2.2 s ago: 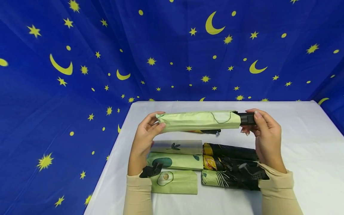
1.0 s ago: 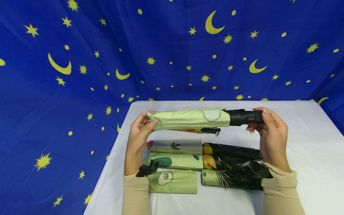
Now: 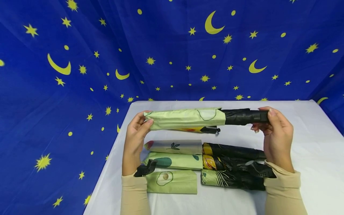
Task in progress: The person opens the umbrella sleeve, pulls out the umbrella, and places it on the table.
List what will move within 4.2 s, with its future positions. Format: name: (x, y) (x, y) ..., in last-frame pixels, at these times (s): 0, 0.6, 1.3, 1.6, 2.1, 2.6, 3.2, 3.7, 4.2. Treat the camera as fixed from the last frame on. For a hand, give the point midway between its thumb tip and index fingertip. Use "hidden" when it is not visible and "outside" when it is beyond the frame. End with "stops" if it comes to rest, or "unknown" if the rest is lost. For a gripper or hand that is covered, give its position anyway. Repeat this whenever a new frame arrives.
light green avocado-print umbrella sleeve: (185, 119) (181, 119) (176, 118) (173, 117) (168, 117) (166, 119) (176, 134) stops
black and pink folded umbrella: (240, 116) (239, 117) (240, 116) (240, 116) (242, 116) (248, 121) (236, 137) (231, 138) (231, 138)
left hand: (150, 117) (146, 116) (142, 116) (140, 115) (137, 114) (138, 118) (151, 129) (158, 116) (164, 116)
right hand: (264, 110) (265, 110) (268, 109) (270, 109) (278, 110) (286, 116) (265, 133) (257, 133) (245, 122)

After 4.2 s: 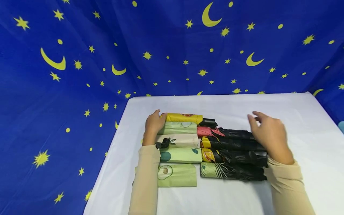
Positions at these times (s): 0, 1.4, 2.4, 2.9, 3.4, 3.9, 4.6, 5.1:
yellow orange-print umbrella sleeve: (182, 118) (192, 107) stops
black and green folded umbrella: (209, 122) (233, 108) (236, 109) (236, 109) (237, 109) stops
left hand: (162, 112) (164, 105) (169, 109) (168, 110) (167, 110) (167, 109) (163, 108) (162, 108)
right hand: (242, 116) (238, 103) (237, 106) (241, 104) (243, 104) (245, 104) (249, 103) (251, 102)

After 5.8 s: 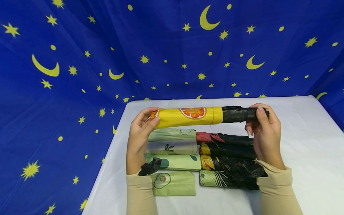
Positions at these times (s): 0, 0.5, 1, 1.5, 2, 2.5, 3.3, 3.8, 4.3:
yellow orange-print umbrella sleeve: (187, 117) (186, 117) (186, 117) (186, 117) (186, 117) (178, 115) (174, 114) (172, 114) hidden
left hand: (156, 114) (156, 114) (155, 114) (155, 114) (155, 114) (148, 113) (143, 112) (141, 112) unknown
right hand: (253, 108) (254, 108) (255, 108) (256, 108) (258, 108) (265, 107) (267, 106) (270, 106) unknown

